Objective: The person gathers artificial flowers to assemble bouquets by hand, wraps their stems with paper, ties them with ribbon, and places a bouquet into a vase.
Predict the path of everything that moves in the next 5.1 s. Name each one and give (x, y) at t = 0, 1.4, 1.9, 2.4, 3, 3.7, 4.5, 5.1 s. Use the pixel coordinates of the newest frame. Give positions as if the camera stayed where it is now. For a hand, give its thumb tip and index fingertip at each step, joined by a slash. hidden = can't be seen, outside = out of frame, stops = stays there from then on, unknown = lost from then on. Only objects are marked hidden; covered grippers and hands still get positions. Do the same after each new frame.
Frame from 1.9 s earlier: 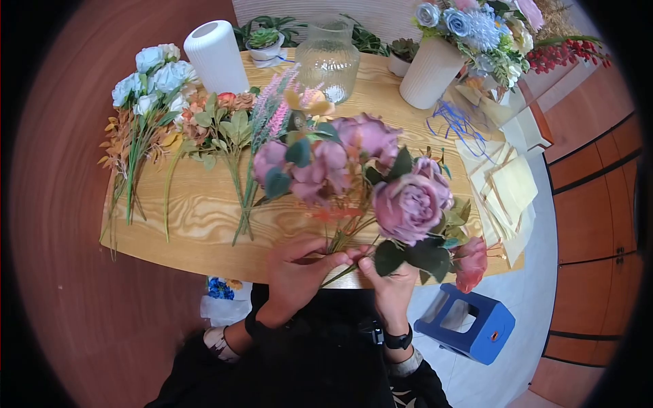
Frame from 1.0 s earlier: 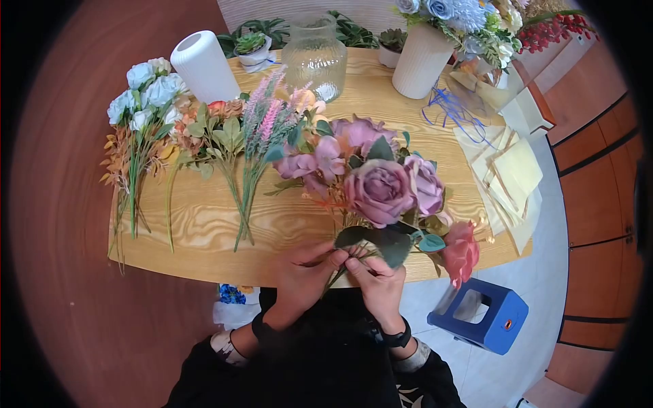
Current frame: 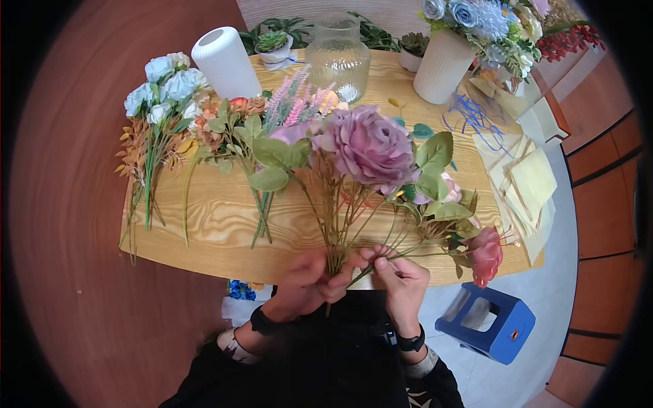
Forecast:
purple rose bunch: (347, 173) (373, 191) (378, 181) (409, 174) (438, 174) (443, 173) (439, 172) (384, 142)
pink rose stem: (474, 250) (457, 241) (460, 224) (485, 221) (502, 226) (509, 234) (510, 240) (500, 232)
orange and brown rose bunch: (235, 133) (235, 133) (235, 133) (235, 133) (236, 150) (226, 128) (229, 148) (229, 148)
pink lavender bunch: (286, 112) (286, 112) (286, 112) (286, 112) (286, 112) (286, 112) (231, 98) (449, 174)
left hand: (328, 257)/(354, 261) (362, 268)/(374, 256) (369, 260)/(365, 263) (250, 196)/(249, 195) (233, 209)/(234, 198) (211, 201)/(205, 186) (233, 194)/(243, 189) (379, 269)/(384, 258)
right hand: (378, 260)/(373, 258) (360, 274)/(363, 282) (364, 277)/(362, 277) (392, 261)/(385, 260) (410, 258)/(402, 256) (412, 258)/(403, 258) (407, 259)/(398, 258) (393, 256)/(384, 250)

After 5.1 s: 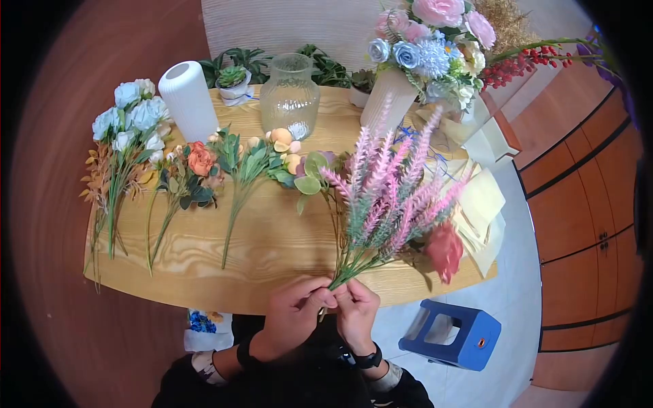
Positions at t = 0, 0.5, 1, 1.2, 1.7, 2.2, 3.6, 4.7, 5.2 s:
purple rose bunch: (326, 178) (320, 183) (319, 173) (304, 182) (323, 182) (316, 186) (447, 201) (431, 186) (440, 186)
pink rose stem: (441, 252) (428, 272) (442, 268) (441, 257) (442, 258) (441, 255) (475, 260) (457, 252) (456, 240)
pink lavender bunch: (388, 204) (387, 203) (379, 198) (364, 196) (385, 191) (373, 192) (408, 185) (407, 150) (403, 145)
peach peony bunch: (257, 163) (257, 163) (257, 163) (257, 163) (257, 163) (257, 163) (288, 168) (350, 207) (352, 190)
left hand: (327, 294)/(331, 284) (320, 289)/(320, 282) (325, 285)/(324, 277) (330, 291)/(329, 281) (334, 303)/(341, 290) (330, 286)/(321, 283) (300, 262)/(305, 263) (331, 292)/(331, 272) (169, 232)/(165, 226)
right hand: (340, 281)/(331, 276) (329, 287)/(328, 293) (330, 288)/(326, 288) (337, 284)/(329, 290) (335, 287)/(330, 290) (341, 286)/(333, 293) (373, 276)/(368, 265) (345, 279)/(342, 294) (368, 268)/(362, 276)

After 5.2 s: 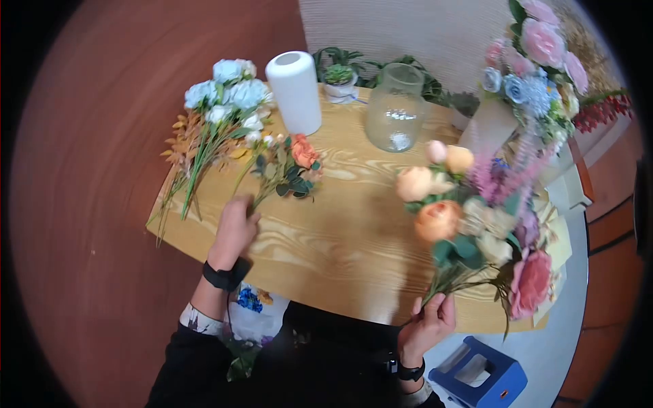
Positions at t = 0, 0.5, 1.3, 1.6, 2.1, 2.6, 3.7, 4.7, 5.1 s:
purple rose bunch: (525, 226) (511, 205) (525, 223) (531, 230) (503, 209) (468, 185) (473, 213) (471, 180) (469, 166)
pink rose stem: (527, 283) (500, 250) (529, 272) (540, 280) (501, 344) (488, 295) hidden (495, 164) (490, 268)
orange and brown rose bunch: (286, 171) (312, 189) (440, 227) (434, 289) (429, 280) (378, 256) (409, 338) (387, 121) (411, 264)
pink lavender bunch: (500, 178) (485, 174) (484, 137) (486, 161) (418, 153) (408, 129) (434, 305) (403, 176) (384, 125)
peach peony bunch: (454, 214) (438, 179) (407, 146) (400, 164) (346, 204) (329, 176) (365, 228) (290, 61) (299, 190)
left hand: (254, 211)/(252, 204) (345, 307)/(338, 311) (406, 297)/(409, 280) (395, 298)/(386, 279) (384, 307)/(390, 289) (398, 284)/(403, 271) (415, 251)/(413, 252) (425, 223)/(396, 224) (386, 234)/(383, 241)
right hand: (443, 291)/(436, 297) (439, 278)/(438, 270) (415, 292)/(412, 290) (412, 296)/(413, 292) (400, 299)/(400, 287) (394, 298)/(389, 288) (405, 311)/(409, 295) (368, 293)/(369, 263) (361, 266)/(367, 244)

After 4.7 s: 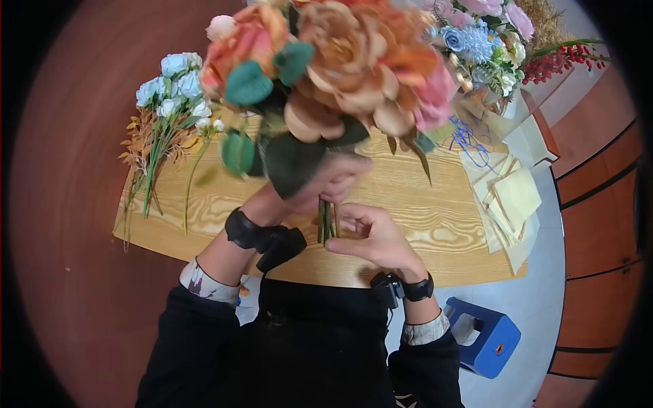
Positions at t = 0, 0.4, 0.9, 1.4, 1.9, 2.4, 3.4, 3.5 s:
purple rose bunch: (416, 124) (413, 112) (375, 120) (385, 122) (381, 125) (371, 122) (398, 124) (396, 119)
pink rose stem: (434, 97) (453, 209) (461, 235) (462, 200) (468, 215) hidden hidden hidden
orange and brown rose bunch: (321, 76) (370, 218) (401, 260) (382, 224) (395, 239) (468, 242) (496, 228) (500, 222)
pink lavender bunch: (345, 128) (322, 83) (384, 169) (331, 119) (361, 132) (469, 130) (480, 119) (477, 113)
peach peony bunch: (227, 36) (247, 159) (296, 187) (278, 180) (295, 181) (396, 197) (440, 186) (438, 180)
left hand: (371, 165)/(341, 169) (337, 188)/(336, 196) (361, 186)/(362, 187) (350, 198)/(355, 192) (367, 216)/(376, 200) (372, 237)/(383, 217) (379, 272)/(365, 273) (379, 272)/(364, 274)
right hand: (328, 249)/(325, 220) (318, 225)/(321, 202) (347, 253)/(346, 228) (365, 217)/(362, 197) (395, 219)/(391, 201) (409, 226)/(401, 210) (376, 225)/(391, 232) (399, 233)/(384, 233)

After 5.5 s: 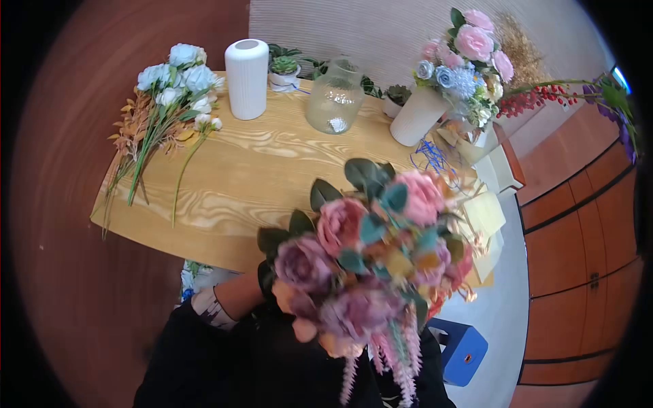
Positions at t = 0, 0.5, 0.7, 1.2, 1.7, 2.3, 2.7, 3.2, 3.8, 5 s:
purple rose bunch: (347, 270) (338, 200) (341, 193) (316, 158) (293, 141) (267, 122) (252, 111) (287, 127) hidden (491, 227)
pink rose stem: (454, 267) (455, 199) (455, 194) (431, 150) hidden hidden hidden hidden hidden hidden
orange and brown rose bunch: (434, 296) (426, 248) (430, 244) (421, 196) (405, 128) (407, 139) (397, 120) (411, 153) (414, 201) (523, 290)
pink lavender bunch: (388, 352) (373, 274) (384, 266) (365, 167) (348, 58) (345, 51) (315, 49) (347, 80) (384, 117) (526, 236)
peach peony bunch: (306, 316) (327, 288) (331, 280) (327, 246) (325, 127) (317, 133) (313, 126) (332, 151) (347, 185) (501, 261)
blue ribbon strand: (431, 156) (431, 156) (431, 156) (431, 156) (431, 156) (431, 156) (431, 156) (431, 156) (431, 156) (451, 165)
right hand: (425, 314)/(421, 322) (405, 293)/(405, 303) (409, 290)/(410, 300) (372, 238)/(381, 253) (362, 211)/(348, 224) (340, 215)/(328, 228) (334, 218)/(324, 224) (336, 239)/(318, 247) (372, 259)/(360, 258) (471, 285)/(458, 283)

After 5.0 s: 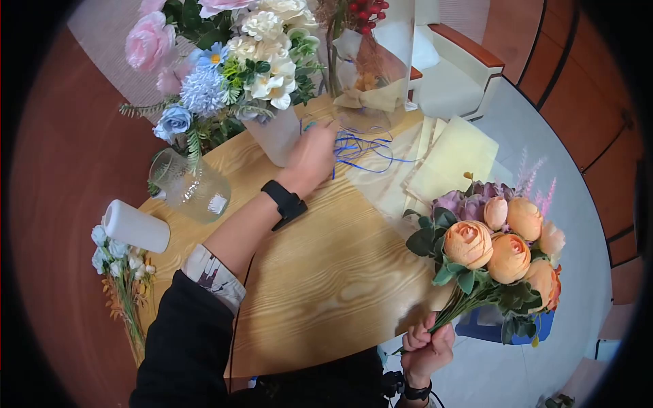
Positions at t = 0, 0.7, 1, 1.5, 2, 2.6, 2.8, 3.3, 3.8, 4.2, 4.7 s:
purple rose bunch: (464, 204) (428, 212) (339, 206) (400, 243) (492, 237) (488, 225) (455, 227) (424, 243) (353, 228) (420, 234) (311, 226)
pink lavender bunch: (533, 184) (510, 160) (404, 125) (497, 192) (577, 201) (562, 194) (531, 193) (515, 204) (416, 164) (490, 193) (367, 172)
peach peony bunch: (502, 253) (487, 266) (439, 258) (493, 312) (548, 285) (541, 269) (513, 268) (491, 288) (429, 271) (477, 275) (383, 272)
blue ribbon strand: (352, 150) (338, 257) (251, 286) (272, 253) (279, 219) (313, 200) (276, 218) (214, 276) (216, 286) (216, 286) (213, 312)
left hand: (332, 143)/(336, 138) (308, 274)/(310, 275) (201, 334)/(201, 328) (250, 275)/(248, 264) (265, 207)/(270, 202) (301, 189)/(295, 170) (255, 199)/(239, 209) (168, 265)/(174, 258) (200, 294)/(198, 279) (293, 182)/(295, 164) (225, 318)/(217, 311)
right hand: (452, 322)/(430, 327) (422, 340)/(400, 342) (370, 362)/(356, 364) (387, 379)/(370, 379) (456, 363)/(437, 364) (457, 353)/(437, 353) (438, 354)/(417, 359) (414, 371)/(393, 373) (371, 362)/(353, 363) (410, 363)/(390, 363) (348, 356)/(334, 360)

